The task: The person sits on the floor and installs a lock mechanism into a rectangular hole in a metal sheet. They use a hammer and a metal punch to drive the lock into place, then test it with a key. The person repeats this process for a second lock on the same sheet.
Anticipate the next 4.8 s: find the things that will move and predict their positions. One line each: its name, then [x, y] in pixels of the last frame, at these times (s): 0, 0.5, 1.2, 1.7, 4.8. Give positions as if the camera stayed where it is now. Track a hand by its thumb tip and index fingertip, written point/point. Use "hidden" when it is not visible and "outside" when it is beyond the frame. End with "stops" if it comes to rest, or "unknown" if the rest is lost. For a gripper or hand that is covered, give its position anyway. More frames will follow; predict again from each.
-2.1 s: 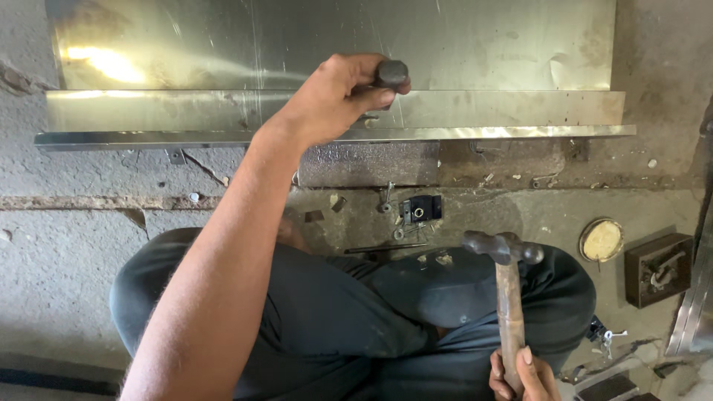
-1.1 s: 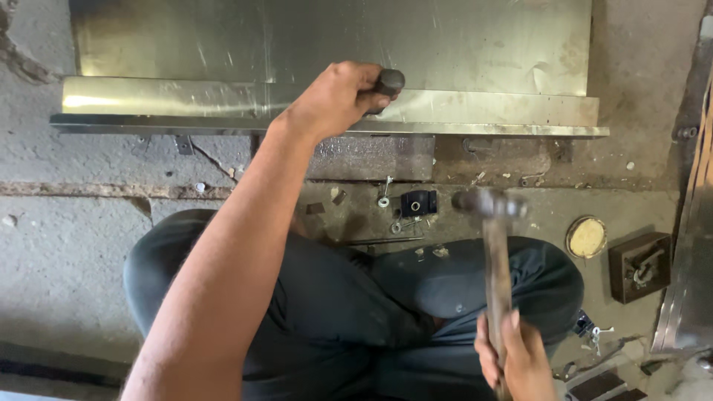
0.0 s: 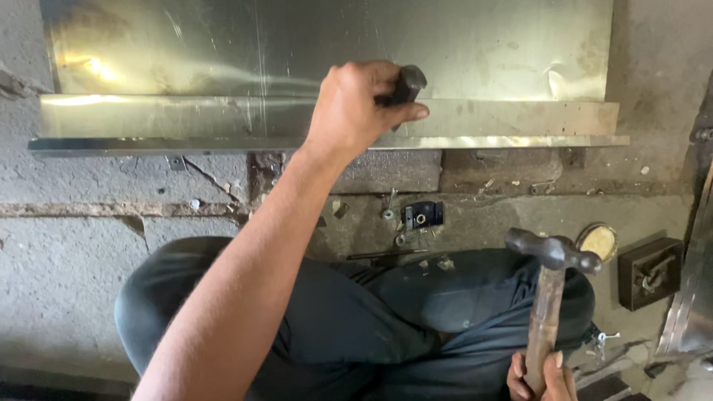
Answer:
steel punch (chisel): [405, 89] [410, 99] [408, 102] [407, 98] [343, 100]
left hand: [426, 112]/[408, 71] [430, 124]/[413, 101] [423, 125]/[410, 101] [417, 123]/[411, 94] [351, 113]/[348, 88]
right hand: [552, 355]/[520, 367] [563, 353]/[521, 369] [566, 345]/[518, 365] [553, 338]/[512, 358] unknown

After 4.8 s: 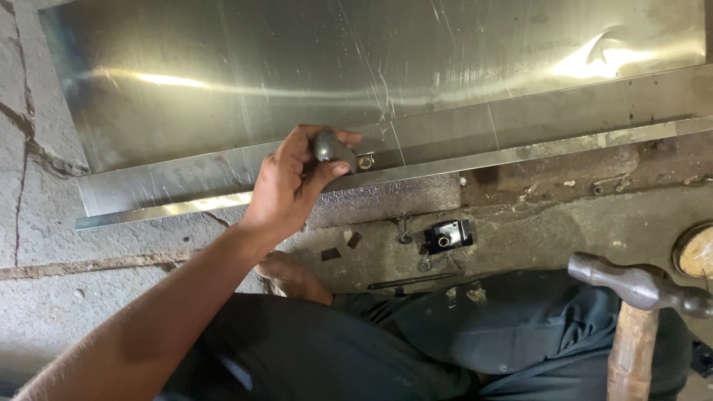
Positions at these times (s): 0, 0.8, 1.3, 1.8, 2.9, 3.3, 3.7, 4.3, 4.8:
folded steel sheet panel: [384, 78] [384, 78] [384, 78] [384, 78] [482, 26] outside [306, 67] [303, 75] [197, 130]
steel punch (chisel): [333, 151] [345, 99] [345, 89] [189, 112] [231, 181] [355, 183] [291, 192] [276, 179] [258, 164]
ball-peen hammer with wooden handle: hidden [448, 234] [463, 215] outside outside stops
left hand: [343, 163]/[337, 138] [363, 121]/[360, 102] [363, 110]/[356, 95] [202, 114]/[192, 52] [279, 147]/[264, 162] [416, 191]/[401, 148] [308, 145]/[306, 148] [291, 130]/[274, 145] [261, 134]/[269, 133]

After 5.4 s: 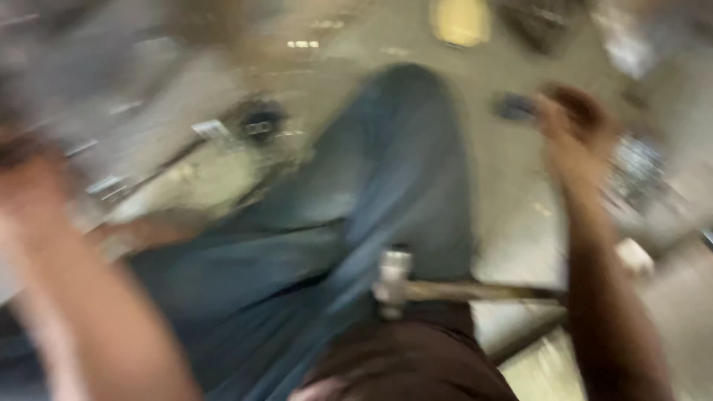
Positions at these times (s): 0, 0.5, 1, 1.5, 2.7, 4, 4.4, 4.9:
folded steel sheet panel: outside outside outside hidden outside [88, 6] [85, 27] [111, 60]
steel punch (chisel): [44, 120] outside outside outside [42, 129] [168, 158] [167, 156] [174, 159]
small dark metal plate: hidden hidden hidden outside [123, 101] hidden hidden hidden
left hand: [53, 64]/[86, 37] outside outside outside outside/[53, 73] [158, 112]/[170, 138] [144, 111]/[165, 129] [148, 117]/[172, 132]
right hand: [543, 108]/[550, 97] [330, 45]/outside outside outside outside [265, 30]/[259, 19] [245, 17]/[244, 6] [196, 75]/[210, 83]

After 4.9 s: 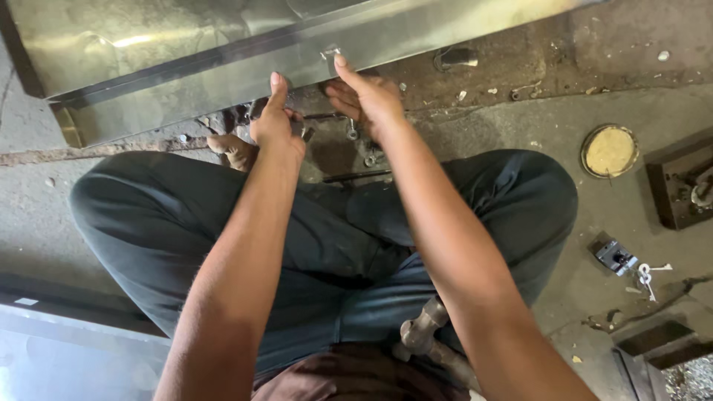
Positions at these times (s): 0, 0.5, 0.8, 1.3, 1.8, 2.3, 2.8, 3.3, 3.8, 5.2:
folded steel sheet panel: [295, 22] outside outside [281, 2] [305, 13] [314, 23] [316, 35] [292, 46] stops
steel punch (chisel): [274, 117] [262, 104] [257, 111] [283, 25] [292, 35] [295, 39] [300, 46] [304, 38] [308, 58] [307, 42]
ball-peen hammer with wooden handle: [443, 354] [443, 354] [443, 354] [443, 354] [443, 354] [443, 354] [443, 354] [443, 354] [459, 376] [330, 87]
left hand: [277, 75]/[285, 96] [273, 64]/[268, 83] [269, 70]/[276, 99] [301, 35]/[286, 2] [308, 43]/[298, 20] [309, 46]/[300, 25] [316, 50]/[308, 37] [324, 56]/[315, 32] [334, 57]/[317, 49] [321, 53]/[304, 20]
right hand: [337, 64]/[340, 75] [335, 62]/[337, 64] [331, 58]/[336, 67] [332, 61]/[334, 62] [336, 61]/[335, 68] [336, 65]/[332, 72] [335, 70]/[332, 71] [367, 75]/[370, 81] outside/[493, 382] [367, 112]/[391, 15]

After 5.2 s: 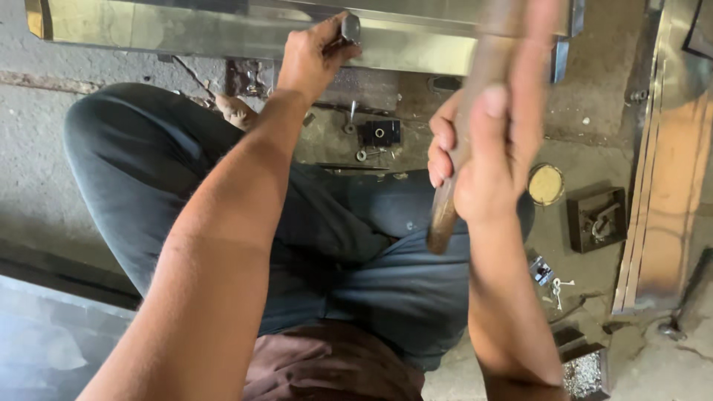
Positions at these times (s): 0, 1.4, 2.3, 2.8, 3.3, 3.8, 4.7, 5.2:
folded steel sheet panel: [306, 17] [332, 15] [330, 15] [330, 16] [320, 16] [324, 17] [318, 21] [321, 24]
steel punch (chisel): [344, 33] [310, 0] [337, 28] [344, 37] [348, 39] [351, 40] [348, 39] [353, 50]
ball-peen hammer with wooden handle: [481, 84] [404, 357] stops
left hand: [355, 48]/[347, 13] [323, 17]/outside [352, 40]/[345, 22] [355, 49]/[354, 31] [360, 49]/[356, 34] [362, 55]/[359, 32] [358, 46]/[351, 35] [367, 61]/[360, 53]
right hand: [479, 111]/[519, 40] [360, 75]/[354, 83] [359, 71]/[350, 80] [361, 71]/[352, 80] [359, 74]/[350, 80] [358, 76]/[350, 82] stops

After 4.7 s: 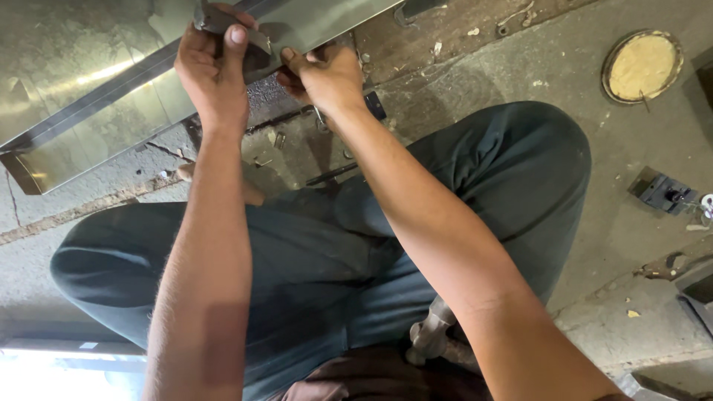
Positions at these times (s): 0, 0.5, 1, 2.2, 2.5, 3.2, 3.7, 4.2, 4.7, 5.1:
folded steel sheet panel: [206, 20] [213, 21] [228, 46] [149, 13] [149, 13] [149, 13] [149, 13] [149, 13] [179, 0] outside
steel punch (chisel): [230, 27] [249, 32] hidden [255, 17] [242, 4] [248, 7] [241, 20] [235, 27] [93, 5] [158, 57]
ball-peen hammer with wooden handle: [451, 351] [451, 351] [451, 351] [463, 349] [388, 195] [253, 102] [389, 168] [422, 338] stops
left hand: [244, 29]/[233, 18] [271, 34]/[261, 28] unknown
right hand: [286, 51]/[289, 59] [289, 55]/[293, 61] [281, 54]/[291, 59] [492, 341]/[505, 326] [397, 256]/[398, 190] [261, 168]/[242, 54] [379, 247]/[392, 180] [388, 161]/[393, 170] [267, 48]/[283, 54] [258, 42]/[272, 53]

